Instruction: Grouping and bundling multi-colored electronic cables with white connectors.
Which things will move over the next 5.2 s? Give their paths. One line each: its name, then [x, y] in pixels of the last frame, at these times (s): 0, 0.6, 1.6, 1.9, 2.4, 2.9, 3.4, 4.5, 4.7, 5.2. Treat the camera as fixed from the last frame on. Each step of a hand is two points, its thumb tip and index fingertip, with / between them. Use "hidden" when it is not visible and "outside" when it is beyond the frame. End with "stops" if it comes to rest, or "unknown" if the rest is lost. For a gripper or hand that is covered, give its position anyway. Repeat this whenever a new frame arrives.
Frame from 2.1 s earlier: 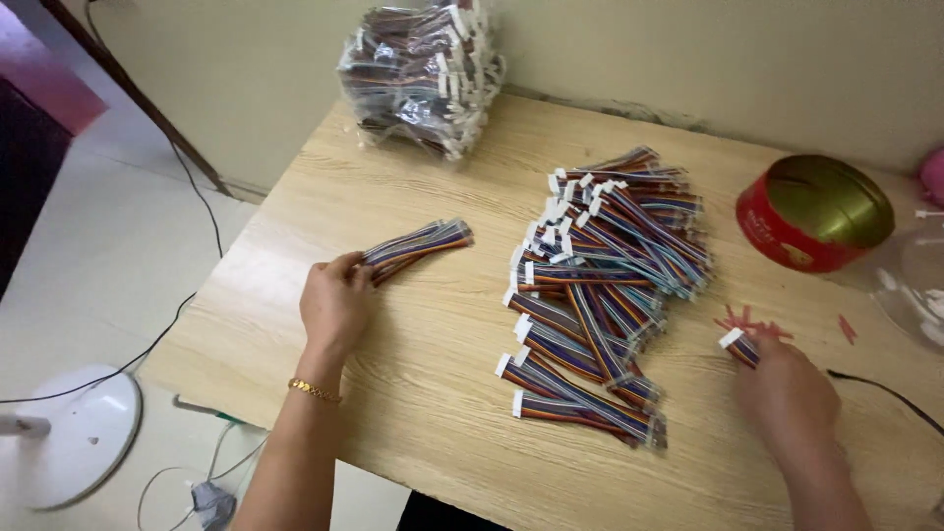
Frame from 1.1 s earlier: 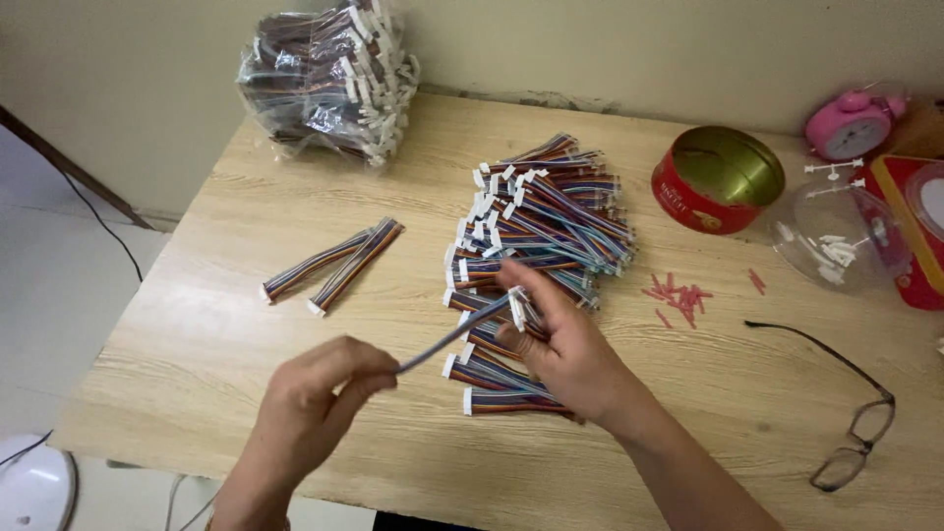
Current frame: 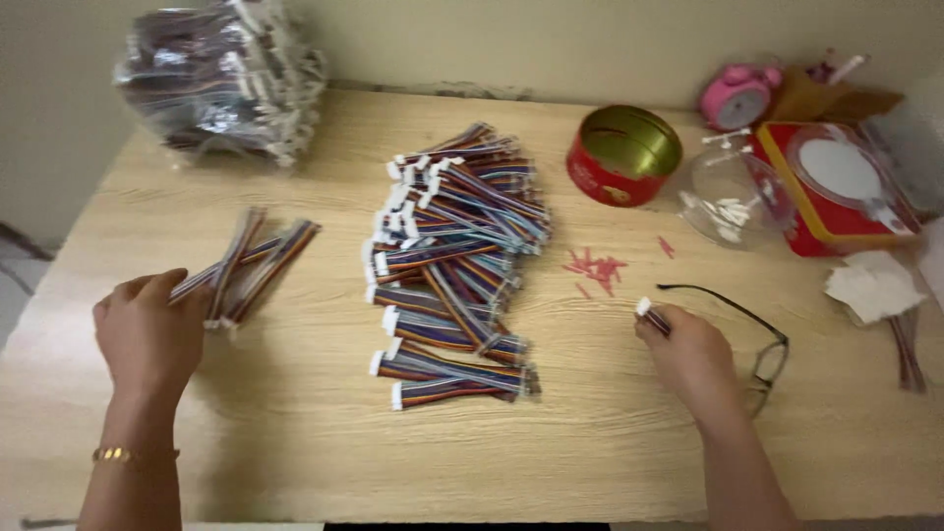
bunch of rainbow ribbon cables: [661, 323] [599, 305] [596, 351] [597, 343] [602, 335] [585, 356] [495, 354] [495, 356] [493, 360] [489, 372]
rainbow ribbon cable with white connector: hidden [439, 255] [470, 327] [486, 334] [494, 324] [498, 305] [521, 334] [541, 316] [541, 314] [535, 320]
left hand: [201, 288]/[180, 275] [396, 278]/[380, 246] [393, 341]/[397, 323] [406, 345]/[413, 325] [411, 317]/[419, 316] [419, 324]/[435, 325] [448, 344]/[451, 323] [442, 342]/[448, 332] [453, 350]/[455, 334] [451, 360]/[436, 323]
right hand: [636, 326]/[647, 320] [583, 307]/[592, 277] [562, 320]/[558, 300] [563, 328]/[556, 323] [570, 325]/[567, 322] [547, 341]/[536, 328] [472, 370]/[448, 297] [464, 370]/[454, 326] [471, 379]/[455, 334] [474, 388]/[452, 343]

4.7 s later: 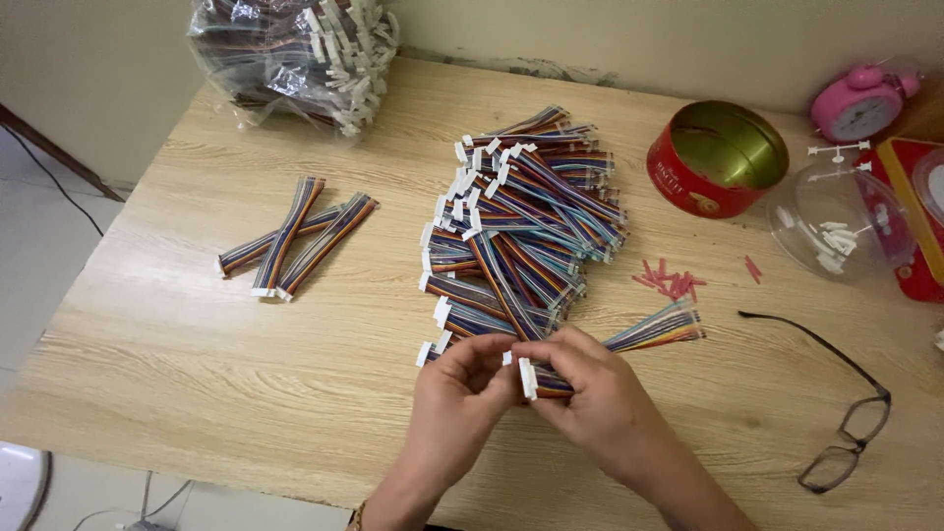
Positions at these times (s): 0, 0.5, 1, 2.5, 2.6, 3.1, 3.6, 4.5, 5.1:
bunch of rainbow ribbon cables: [558, 385] [552, 398] [552, 395] [556, 390] [553, 390] [555, 386] [552, 387] [528, 415] [536, 410]
rainbow ribbon cable with white connector: [617, 341] [611, 348] [602, 356] [603, 350] [600, 350] [602, 350] [606, 346] [597, 366] [606, 363]
left hand: [512, 366]/[515, 347] [511, 378]/[498, 335] [505, 369]/[486, 334] [505, 368]/[484, 343] [505, 366]/[487, 342] [501, 362]/[485, 342] [497, 362]/[479, 333] [494, 371]/[482, 352] [499, 372]/[478, 343]
right hand: [530, 401]/[518, 350] [532, 412]/[514, 360] [533, 409]/[511, 357] [519, 402]/[507, 354] [519, 406]/[504, 356] [520, 401]/[507, 350] [524, 401]/[509, 355] [515, 411]/[497, 361] [515, 419]/[506, 358]

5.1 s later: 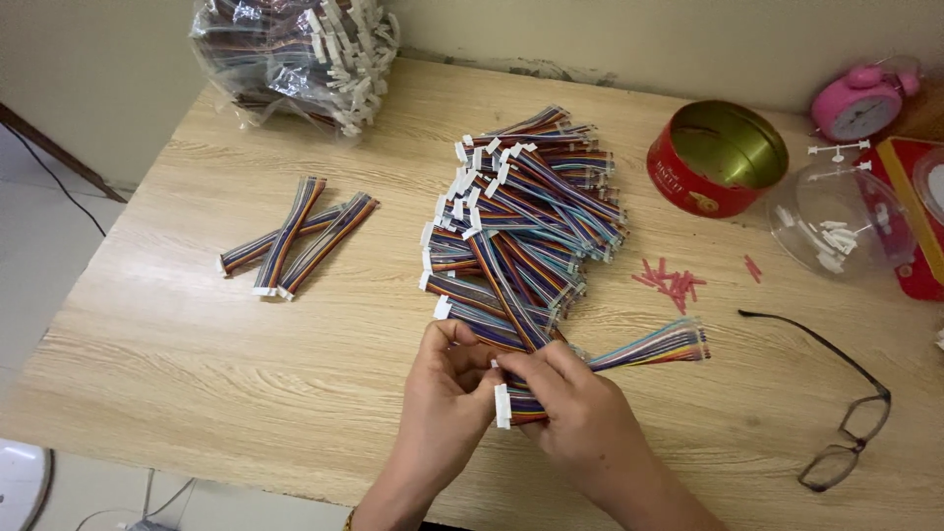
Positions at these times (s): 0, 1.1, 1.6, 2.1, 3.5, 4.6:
bunch of rainbow ribbon cables: [534, 407] [558, 377] [557, 370] [586, 378] [561, 383] [548, 404]
rainbow ribbon cable with white connector: [605, 360] [598, 344] [594, 342] [579, 332] [596, 350] [597, 371]
left hand: [497, 369]/[476, 341] [495, 358]/[491, 333] [489, 353]/[492, 335] [493, 356]/[500, 342] stops
right hand: [514, 416]/[504, 355] [515, 391]/[510, 351] [515, 396]/[510, 335] [524, 380]/[544, 375] [544, 401]/[517, 345] [534, 416]/[514, 355]

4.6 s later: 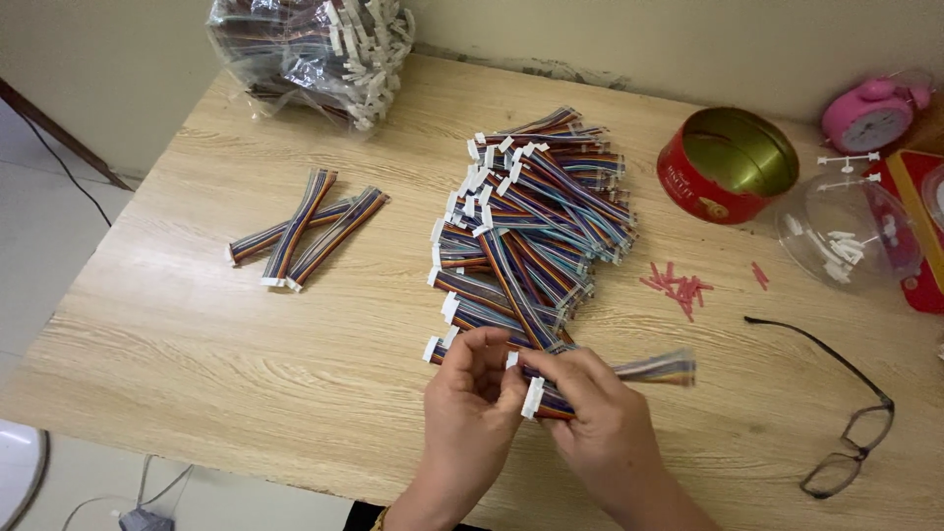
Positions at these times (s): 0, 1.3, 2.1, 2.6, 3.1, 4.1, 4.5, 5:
bunch of rainbow ribbon cables: [562, 403] [566, 398] [595, 387] [613, 390] [612, 365] [673, 279] [701, 272] [673, 364]
rainbow ribbon cable with white connector: [612, 372] [612, 356] [602, 343] [587, 351] [545, 303] [335, 233] stops
rainbow ribbon cable with white connector: hidden hidden hidden hidden hidden hidden [525, 243] [526, 322]
left hand: [520, 368]/[510, 340] [513, 365]/[503, 336] [508, 362]/[510, 342] [520, 387]/[526, 372] [450, 320]/[453, 302] [481, 256]/[475, 229] [489, 235]/[475, 228] [462, 309]/[466, 290]
right hand: [546, 414]/[529, 352] [551, 409]/[530, 347] [546, 388]/[559, 374] [547, 392]/[571, 393] [572, 380]/[583, 364] [655, 280]/[672, 278] [680, 271]/[694, 268] [649, 315]/[631, 308]

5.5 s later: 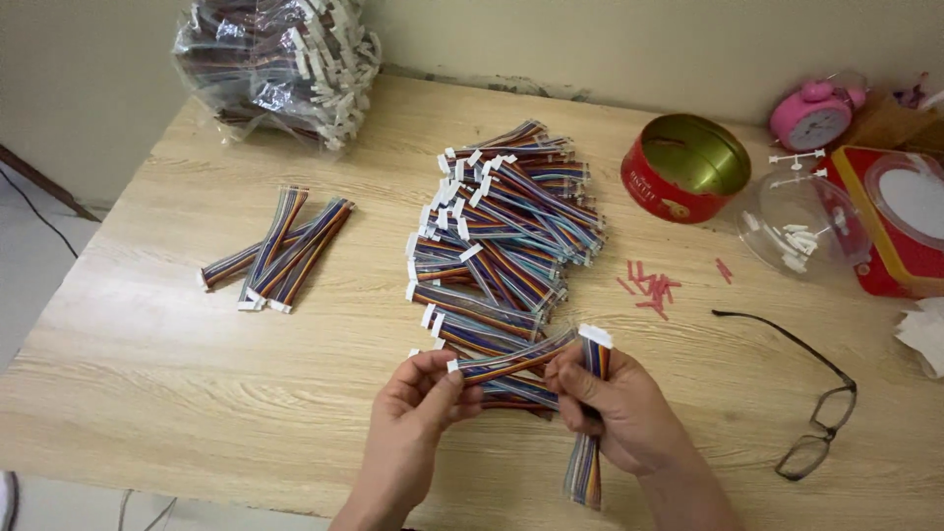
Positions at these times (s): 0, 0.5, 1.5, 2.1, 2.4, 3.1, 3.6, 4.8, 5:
bunch of rainbow ribbon cables: [590, 416] [565, 417] [543, 389] [529, 409] [527, 413] [517, 427] [520, 417] [556, 388] [574, 386]
rainbow ribbon cable with white connector: [513, 358] [518, 346] [569, 355] [575, 370] [574, 371] [573, 380] [569, 373] [560, 353] [555, 351]
small red plastic strip: hidden [508, 370] hidden hidden hidden hidden hidden [487, 377] [493, 382]
left hand: [454, 374]/[457, 359] [471, 372]/[475, 351] [490, 383]/[486, 354] [489, 388]/[472, 355] [487, 387]/[469, 359] [490, 391]/[471, 378] [486, 385]/[469, 366] [477, 373]/[483, 355] [483, 379]/[488, 362]
right hand: [571, 367]/[565, 368] [532, 383]/[520, 371] [516, 403]/[503, 352] [530, 426]/[490, 369] [523, 426]/[493, 378] [519, 416]/[493, 382] [499, 423]/[489, 373] [517, 394]/[525, 385] [509, 391]/[531, 389]

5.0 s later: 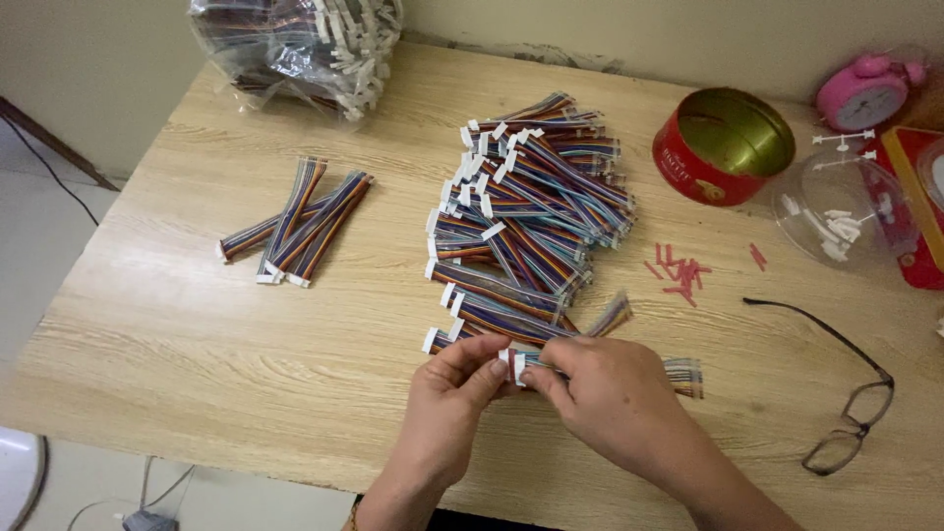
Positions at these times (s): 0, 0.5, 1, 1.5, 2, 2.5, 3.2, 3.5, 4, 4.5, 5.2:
bunch of rainbow ribbon cables: [597, 373] [602, 372] [604, 370] [599, 376] [591, 374] [573, 370] [681, 271] [686, 281] [678, 271] [682, 263] [662, 353]
rainbow ribbon cable with white connector: [578, 336] [574, 345] [593, 343] [565, 351] [568, 354] [537, 341] [331, 215] [338, 211] stops
left hand: [502, 362]/[507, 345] [504, 371]/[510, 354] [503, 368]/[512, 349] [507, 383]/[516, 366] [504, 375]/[512, 357] [476, 351]/[482, 332] [266, 248]/[255, 242] [362, 222]/[354, 213] [511, 251]/[487, 231] [441, 271]/[415, 251] [429, 295]/[430, 289]
right hand: [529, 375]/[552, 374] [532, 380]/[553, 379] [536, 377]/[558, 378] [535, 384]/[557, 382] [529, 377]/[549, 377] [523, 373]/[544, 376] [657, 268]/[672, 253] [660, 277]/[676, 258] [657, 272]/[673, 264] [665, 262]/[672, 263] [635, 320]/[622, 309]

